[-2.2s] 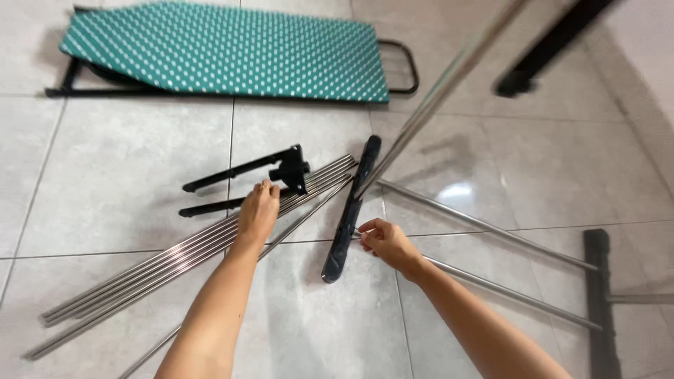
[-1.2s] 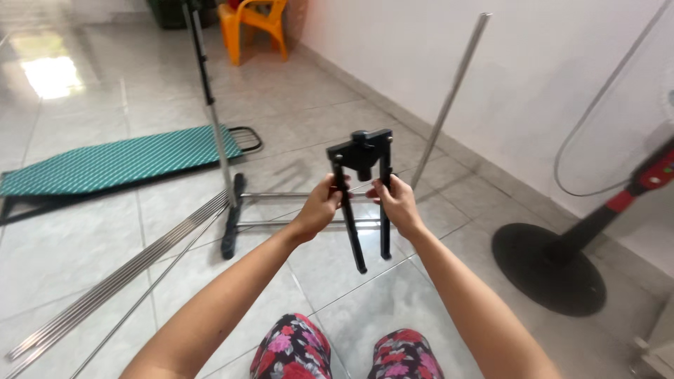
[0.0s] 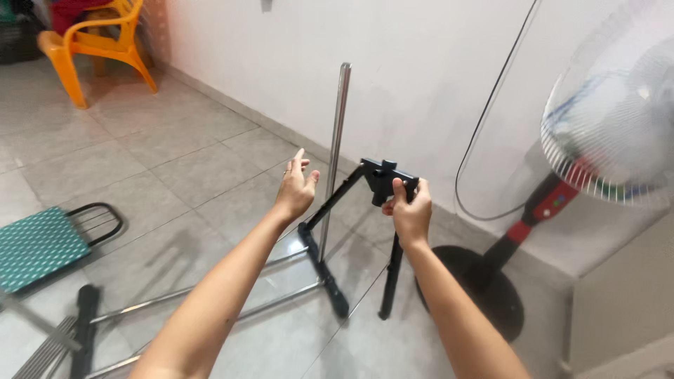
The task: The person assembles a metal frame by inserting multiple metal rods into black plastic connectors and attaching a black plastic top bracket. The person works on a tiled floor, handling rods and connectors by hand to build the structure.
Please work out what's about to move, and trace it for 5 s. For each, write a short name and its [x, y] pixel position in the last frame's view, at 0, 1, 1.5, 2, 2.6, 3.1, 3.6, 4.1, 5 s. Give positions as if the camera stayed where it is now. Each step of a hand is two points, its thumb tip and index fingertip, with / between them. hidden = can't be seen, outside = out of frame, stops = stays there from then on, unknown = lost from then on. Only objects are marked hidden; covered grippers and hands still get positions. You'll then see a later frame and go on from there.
black plastic bracket with two arms: [384, 192] [395, 95] [388, 98] [392, 103] [388, 114] [386, 113] [386, 117] [387, 123] [385, 123]
left hand: [316, 173]/[300, 149] [373, 139]/[364, 121] [371, 130]/[371, 112] [363, 94]/[359, 90] [383, 98]/[377, 91] [382, 99]/[377, 104] [381, 104]/[374, 108] [392, 146]/[360, 105] [400, 153]/[378, 108]
right hand: [394, 176]/[400, 186] [396, 89]/[409, 94] [397, 92]/[405, 99] [383, 106]/[409, 94] [376, 74]/[371, 80] [382, 86]/[368, 84] [381, 90]/[366, 90] [383, 95]/[370, 94] [391, 95]/[383, 86]

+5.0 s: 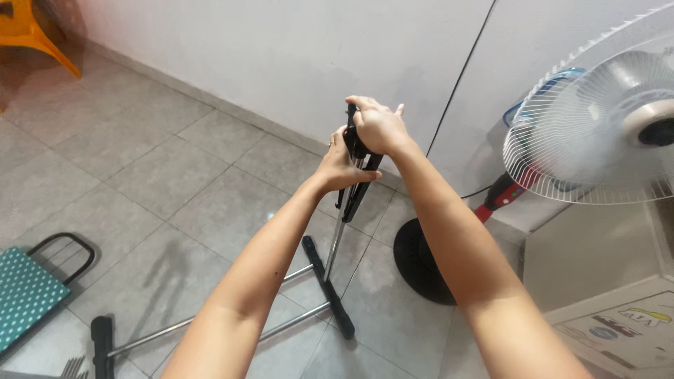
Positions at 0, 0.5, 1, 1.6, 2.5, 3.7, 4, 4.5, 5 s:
black plastic bracket with two arms: [359, 149] [358, 160] [353, 127] [353, 127] [353, 127] [353, 127] [353, 127] hidden hidden
left hand: [378, 179]/[349, 124] [373, 190]/[333, 130] [273, 230]/[276, 227] outside outside outside outside outside outside
right hand: [361, 114]/[351, 100] [347, 113]/[346, 109] [292, 225]/[296, 225] outside outside outside outside outside outside

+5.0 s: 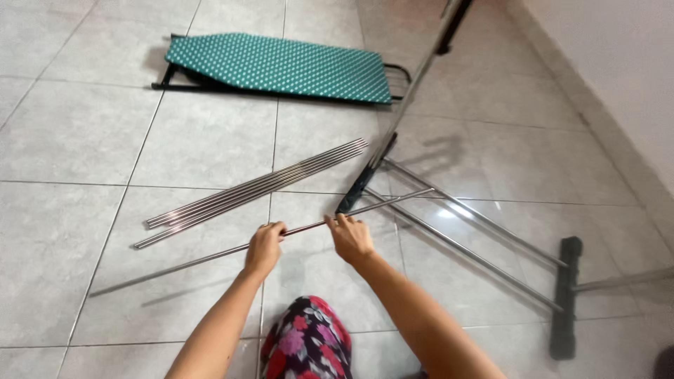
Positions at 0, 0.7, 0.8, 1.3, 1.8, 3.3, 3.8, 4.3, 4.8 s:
thin steel rod: [276, 238] [244, 222] [248, 216] [262, 207] stops
steel crossbar rod: hidden hidden hidden hidden [256, 179] [259, 183] [253, 189] [243, 208] [431, 192]
left hand: [273, 238]/[284, 231] [250, 215]/[256, 212] [255, 211]/[261, 207] [265, 203]/[270, 196] [258, 184]/[259, 180] [260, 188]/[263, 184] [252, 189]/[253, 181] [247, 212]/[249, 205] [387, 200]/[399, 188]
right hand: [339, 232]/[328, 215] [323, 191]/[312, 184] [323, 188]/[314, 181] [314, 189]/[308, 180] [312, 190]/[307, 181] [311, 189]/[306, 181] [323, 190]/[317, 180] [358, 225]/[348, 207] [423, 210]/[422, 175]

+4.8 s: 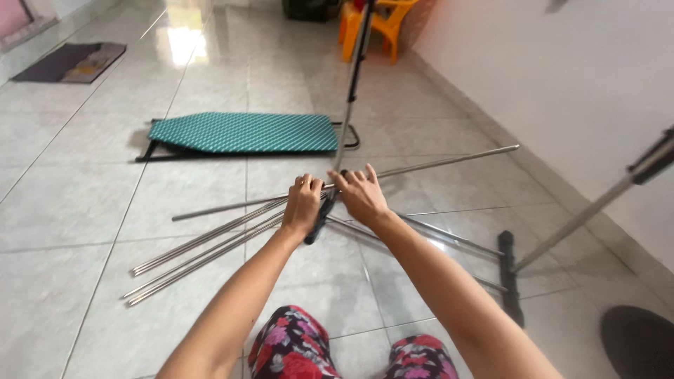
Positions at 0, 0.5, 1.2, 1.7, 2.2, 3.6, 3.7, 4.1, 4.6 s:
steel crossbar rod: [342, 183] [455, 119] [497, 81] [504, 82] [538, 88] [523, 99] [522, 101] stops
left hand: [314, 194]/[320, 185] [394, 118]/[383, 116] [437, 85]/[424, 90] [448, 83]/[436, 86] [465, 83]/[461, 69] [349, 57]/[354, 52] [348, 59]/[354, 46] stops
right hand: [339, 196]/[332, 172] [471, 122]/[467, 118] [533, 78]/[518, 80] [538, 77]/[525, 79] [470, 90]/[472, 67] [458, 78]/[450, 73] [457, 78]/[448, 73] [447, 80]/[446, 77] [445, 84]/[440, 92]

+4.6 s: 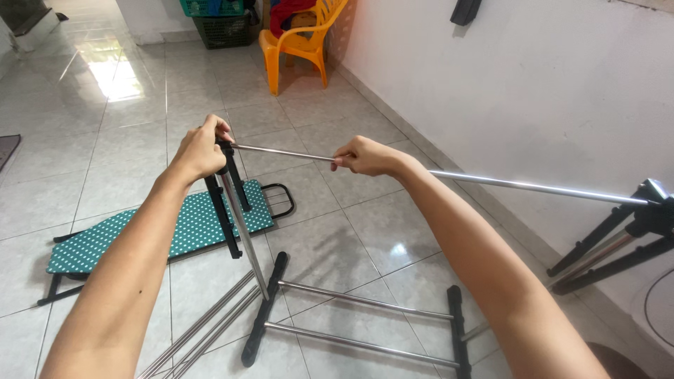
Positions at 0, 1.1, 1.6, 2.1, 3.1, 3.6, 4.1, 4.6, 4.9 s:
black plastic bracket with two arms: [642, 224] outside [673, 233] [504, 249] stops
steel crossbar rod: [427, 173] [427, 180] [418, 180] [388, 175] [384, 176] [379, 175] [368, 170] [372, 175] [380, 179]
left hand: [212, 150]/[225, 131] [534, 193]/[524, 198] [523, 190]/[511, 200] [476, 143]/[482, 141] [218, 137]/[218, 129] [215, 141]/[221, 142] [221, 134]/[205, 150] [214, 130]/[209, 154] [215, 131]/[213, 148]
right hand: [336, 164]/[335, 171] outside/[657, 206] [650, 197]/[641, 207] [552, 173]/[559, 155] [244, 159]/[248, 160] [244, 160]/[244, 168] [237, 156]/[248, 152] [239, 159]/[254, 157] [242, 154]/[252, 166]

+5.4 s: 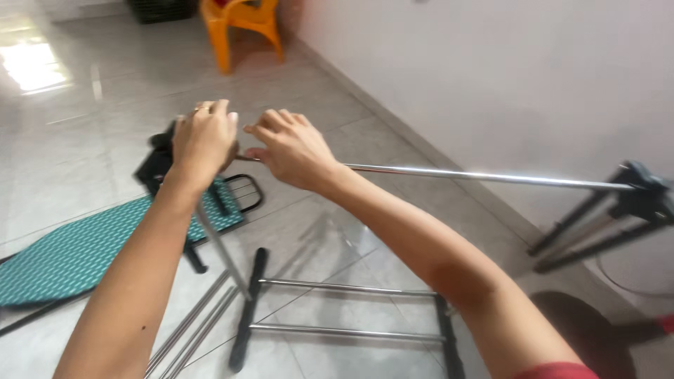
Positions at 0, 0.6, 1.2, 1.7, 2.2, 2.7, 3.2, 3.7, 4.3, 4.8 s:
black plastic bracket with two arms: [630, 205] [630, 205] [648, 213] [647, 200] [621, 203] [621, 203] [621, 203] [621, 203] hidden hidden
steel crossbar rod: [411, 171] [387, 163] [445, 175] [476, 159] [424, 171] [388, 156] [388, 156] hidden hidden hidden
left hand: [233, 115]/[226, 109] [542, 171]/[518, 165] [583, 187]/[569, 191] [600, 171]/[563, 168] [470, 171]/[460, 175] [439, 179]/[447, 154] [306, 276]/[322, 243] outside outside outside/[123, 375]
right hand: [253, 156]/[252, 134] [614, 140]/[607, 133] [658, 171]/[629, 177] [669, 143]/outside [522, 168]/[523, 176] [475, 177]/[494, 149] [363, 255]/[357, 251] outside [218, 369]/[208, 357] [220, 336]/[215, 331]

